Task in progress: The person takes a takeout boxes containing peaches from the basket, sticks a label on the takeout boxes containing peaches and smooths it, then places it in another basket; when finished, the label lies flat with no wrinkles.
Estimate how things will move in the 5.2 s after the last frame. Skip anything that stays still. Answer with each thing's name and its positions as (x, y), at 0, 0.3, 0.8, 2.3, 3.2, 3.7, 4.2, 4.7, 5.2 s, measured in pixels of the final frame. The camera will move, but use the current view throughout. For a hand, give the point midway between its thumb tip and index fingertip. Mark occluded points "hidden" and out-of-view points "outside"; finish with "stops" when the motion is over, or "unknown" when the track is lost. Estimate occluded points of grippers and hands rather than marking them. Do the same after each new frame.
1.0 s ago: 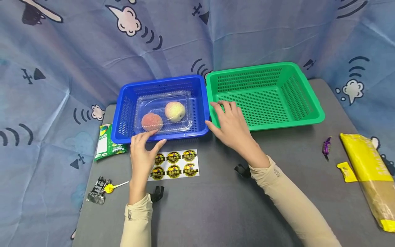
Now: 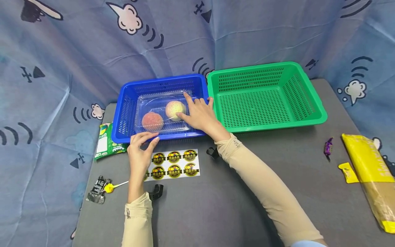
clear plastic box of peaches: (164, 113) (164, 113) (164, 110) (187, 102) (238, 112) (255, 130) (263, 149) (259, 160) (258, 160)
right hand: (187, 103) (187, 103) (186, 100) (218, 84) (277, 97) (297, 113) (306, 133) (297, 144) (295, 147)

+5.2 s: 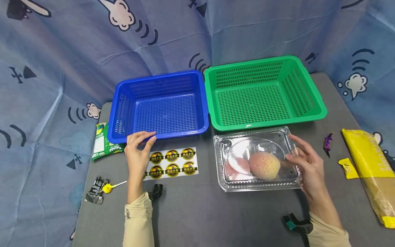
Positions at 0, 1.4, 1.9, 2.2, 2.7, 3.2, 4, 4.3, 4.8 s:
white sheet of round labels: (165, 163) (165, 163) (165, 163) (165, 163) (165, 163) (165, 163) (167, 165) (172, 165) (179, 165)
round yellow and black label: hidden hidden hidden (141, 158) (141, 158) (141, 158) (144, 161) (146, 162) (155, 161)
left hand: (163, 135) (162, 135) (160, 135) (149, 140) (155, 149) (153, 153) (155, 155) (152, 155) (158, 154)
right hand: (294, 144) (295, 152) (304, 150) (305, 152) (302, 153) (300, 154) (300, 155) (300, 155) (296, 156)

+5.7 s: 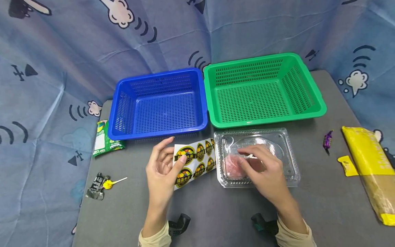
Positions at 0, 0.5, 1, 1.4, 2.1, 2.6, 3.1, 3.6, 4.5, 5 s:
white sheet of round labels: (194, 162) (201, 167) (201, 168) (201, 166) (199, 163) (192, 158) (181, 154) stops
round yellow and black label: (186, 155) (200, 159) (201, 161) (201, 164) (205, 163) (223, 155) (248, 150) (255, 154) stops
left hand: (186, 149) (201, 153) (202, 153) (205, 155) (201, 155) (184, 151) (165, 149) (164, 154) (180, 151) (214, 155)
right hand: (245, 156) (220, 162) (217, 161) (217, 163) (222, 162) (239, 156) (264, 152) (267, 150) (262, 151) (263, 151)

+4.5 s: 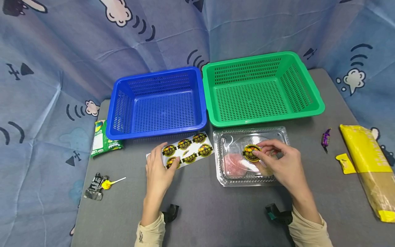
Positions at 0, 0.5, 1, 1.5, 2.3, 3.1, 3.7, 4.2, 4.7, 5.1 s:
left hand: (180, 150) (214, 154) (225, 157) (229, 157) (229, 157) unknown
right hand: (262, 150) (262, 149) (262, 149) (262, 149) (261, 150) (264, 147) (257, 148) (260, 146) (266, 143) (289, 133)

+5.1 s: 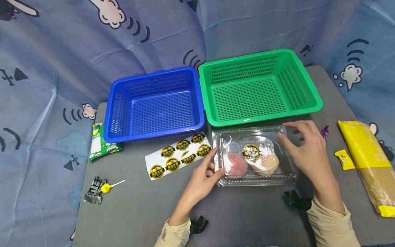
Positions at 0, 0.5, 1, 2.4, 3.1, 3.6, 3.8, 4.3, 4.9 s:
clear plastic box of peaches: (253, 155) (253, 155) (252, 156) (265, 166) (255, 114) (251, 88) (249, 83) (250, 87) (248, 93)
round yellow and black label: (251, 152) (251, 152) (249, 154) (259, 162) (246, 115) (244, 86) (244, 79) (247, 80) (247, 88)
left hand: (228, 157) (226, 158) (225, 158) (224, 160) (214, 126) (216, 100) (217, 94) (224, 89) (227, 92)
right hand: (287, 131) (296, 118) (295, 114) (297, 113) (301, 113) (299, 112) (296, 112) stops

